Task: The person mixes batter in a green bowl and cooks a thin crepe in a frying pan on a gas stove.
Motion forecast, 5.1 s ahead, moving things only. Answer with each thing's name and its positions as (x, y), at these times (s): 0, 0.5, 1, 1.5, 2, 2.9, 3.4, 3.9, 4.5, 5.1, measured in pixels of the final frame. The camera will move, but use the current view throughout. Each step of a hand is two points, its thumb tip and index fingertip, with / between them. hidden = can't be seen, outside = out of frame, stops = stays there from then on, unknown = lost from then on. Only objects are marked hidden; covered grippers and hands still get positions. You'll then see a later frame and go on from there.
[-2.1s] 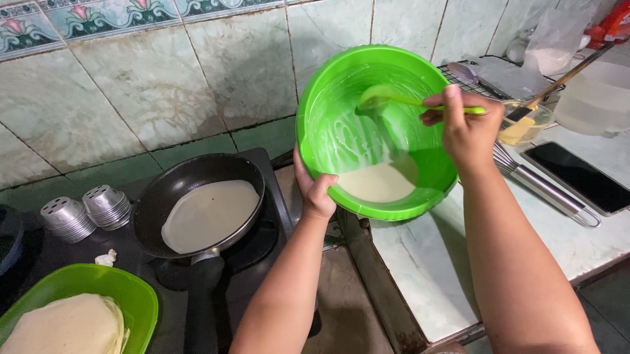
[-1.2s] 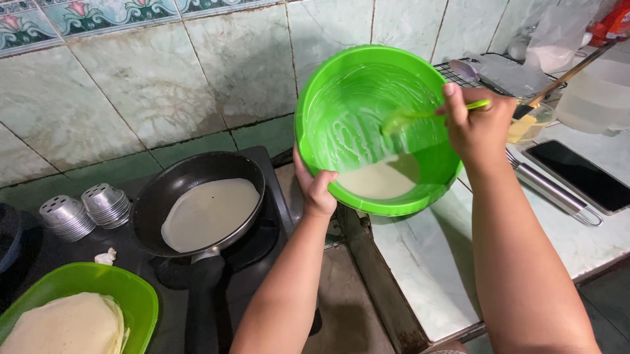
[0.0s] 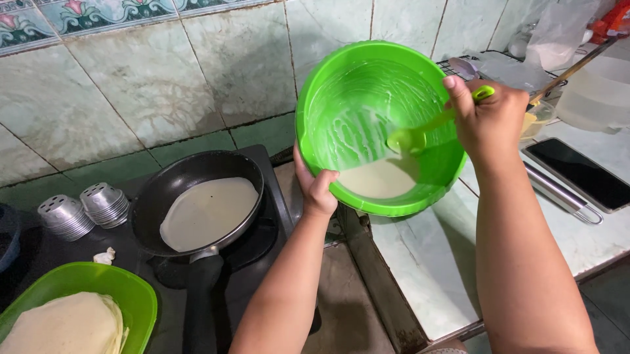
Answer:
green plastic ladle: (436, 122) (420, 141) (428, 134) (433, 131) (429, 128) (388, 130) (439, 128) (432, 135) (425, 130) (429, 130)
right hand: (447, 81)/(453, 104) (459, 85)/(450, 118) (476, 81)/(462, 109) (488, 77)/(471, 105) (472, 67)/(459, 105) (424, 92)/(412, 117) (470, 73)/(459, 110) (460, 68)/(453, 105) (478, 78)/(460, 107) (485, 79)/(467, 105)

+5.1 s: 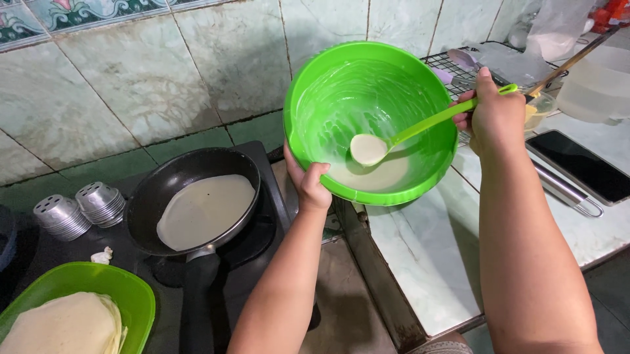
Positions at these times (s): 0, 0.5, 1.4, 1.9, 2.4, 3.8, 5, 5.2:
green mixing bowl: (371, 124) (369, 124) (368, 125) (368, 125) (365, 126) (351, 123) (367, 125) (361, 122)
green plastic ladle: (429, 123) (431, 120) (427, 122) (424, 124) (422, 125) (411, 121) (415, 112) (419, 102)
left hand: (319, 165)/(300, 125) (320, 163)/(299, 126) (320, 158)/(300, 128) (320, 158)/(298, 129) (319, 157)/(299, 131) (312, 162)/(285, 133) (318, 166)/(293, 133) (317, 169)/(286, 134)
right hand: (486, 69)/(467, 96) (487, 71)/(467, 97) (487, 72)/(461, 101) (463, 82)/(453, 104) (460, 87)/(454, 102) (458, 85)/(448, 91) (456, 77)/(448, 82) (451, 74)/(440, 78)

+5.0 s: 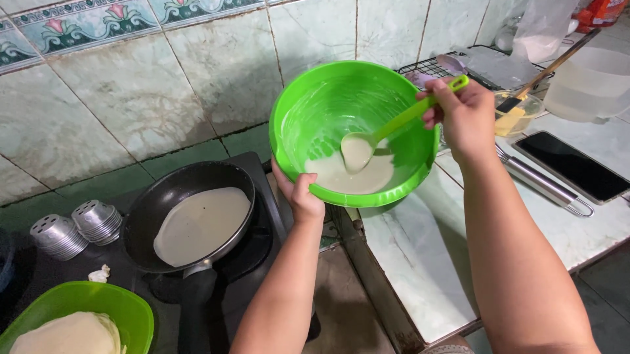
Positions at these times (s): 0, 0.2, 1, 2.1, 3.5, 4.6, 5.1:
green mixing bowl: (354, 134) (349, 131) (335, 130) (354, 135) stops
green plastic ladle: (402, 119) (404, 110) (395, 135) (404, 128) (388, 124) stops
left hand: (309, 176)/(283, 144) (308, 179)/(277, 145) (307, 176)/(270, 149) (315, 160)/(291, 142) (323, 204)/(312, 181) (307, 238)/(305, 236) (261, 345)/(272, 337)
right hand: (439, 84)/(432, 88) (433, 81)/(424, 86) (437, 96)/(428, 102) (443, 101)/(435, 102) (314, 199)/(314, 188) (314, 236)/(317, 228) (304, 244)/(297, 237)

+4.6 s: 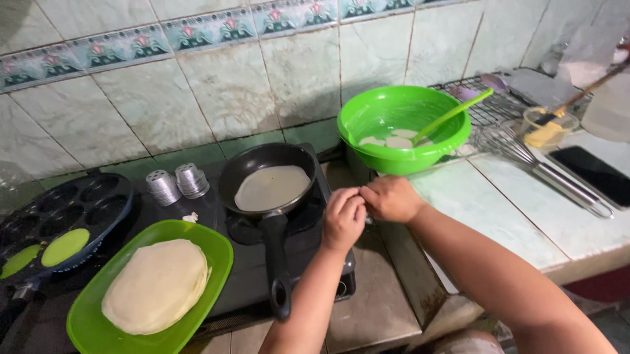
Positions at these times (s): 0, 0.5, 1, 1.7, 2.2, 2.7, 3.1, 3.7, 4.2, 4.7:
left hand: (361, 201)/(360, 198) (314, 283)/(323, 279) (262, 232)/(283, 237) (275, 235)/(288, 241) (273, 235)/(288, 242) (272, 236)/(287, 245) (262, 239)/(288, 249) (264, 247)/(285, 256) (281, 253)/(290, 248) (301, 243)/(315, 244)
right hand: (364, 204)/(368, 196) (356, 208)/(352, 200) (344, 229)/(347, 222) (334, 223)/(348, 218) (338, 219)/(352, 216) stops

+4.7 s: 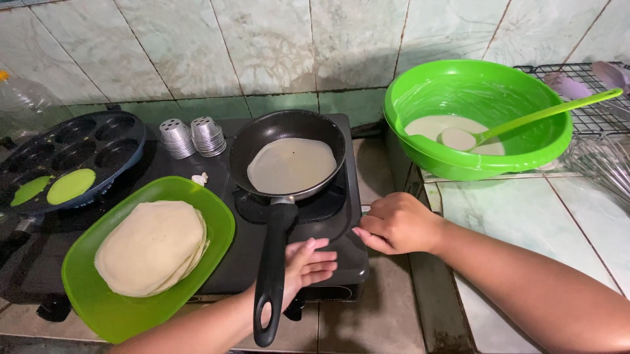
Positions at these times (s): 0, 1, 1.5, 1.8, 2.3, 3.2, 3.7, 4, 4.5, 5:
left hand: (310, 241)/(326, 243) (359, 231)/(360, 227) (364, 233)/(358, 230) (363, 233)/(357, 230) (364, 233)/(358, 232) (367, 247)/(370, 240) (375, 246)/(385, 228) (369, 241)/(379, 219) (367, 237)/(375, 208) (366, 236)/(371, 218)
right hand: (357, 232)/(375, 232) (366, 240)/(379, 234) (370, 239)/(381, 236) (372, 239)/(379, 235) (375, 238)/(381, 233) (375, 244)/(378, 230) (381, 240)/(382, 227) (378, 220)/(384, 223) (388, 188)/(383, 194) (372, 222)/(370, 213)

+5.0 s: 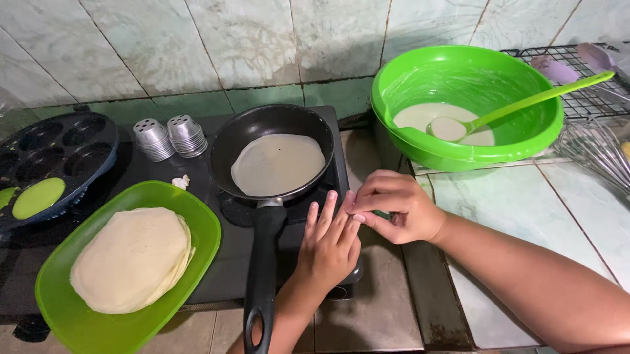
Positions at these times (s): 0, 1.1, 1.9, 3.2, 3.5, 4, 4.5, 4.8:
left hand: (353, 231)/(358, 213) (351, 232)/(358, 202) (354, 234)/(358, 204) (348, 232)/(347, 198) (350, 233)/(352, 198) (351, 232)/(359, 198) stops
right hand: (358, 218)/(355, 209) (369, 211)/(362, 199) (367, 209)/(349, 200) (365, 188)/(363, 149) (358, 197)/(359, 152) (361, 194)/(373, 144) (360, 193)/(374, 142) (361, 192)/(362, 146)

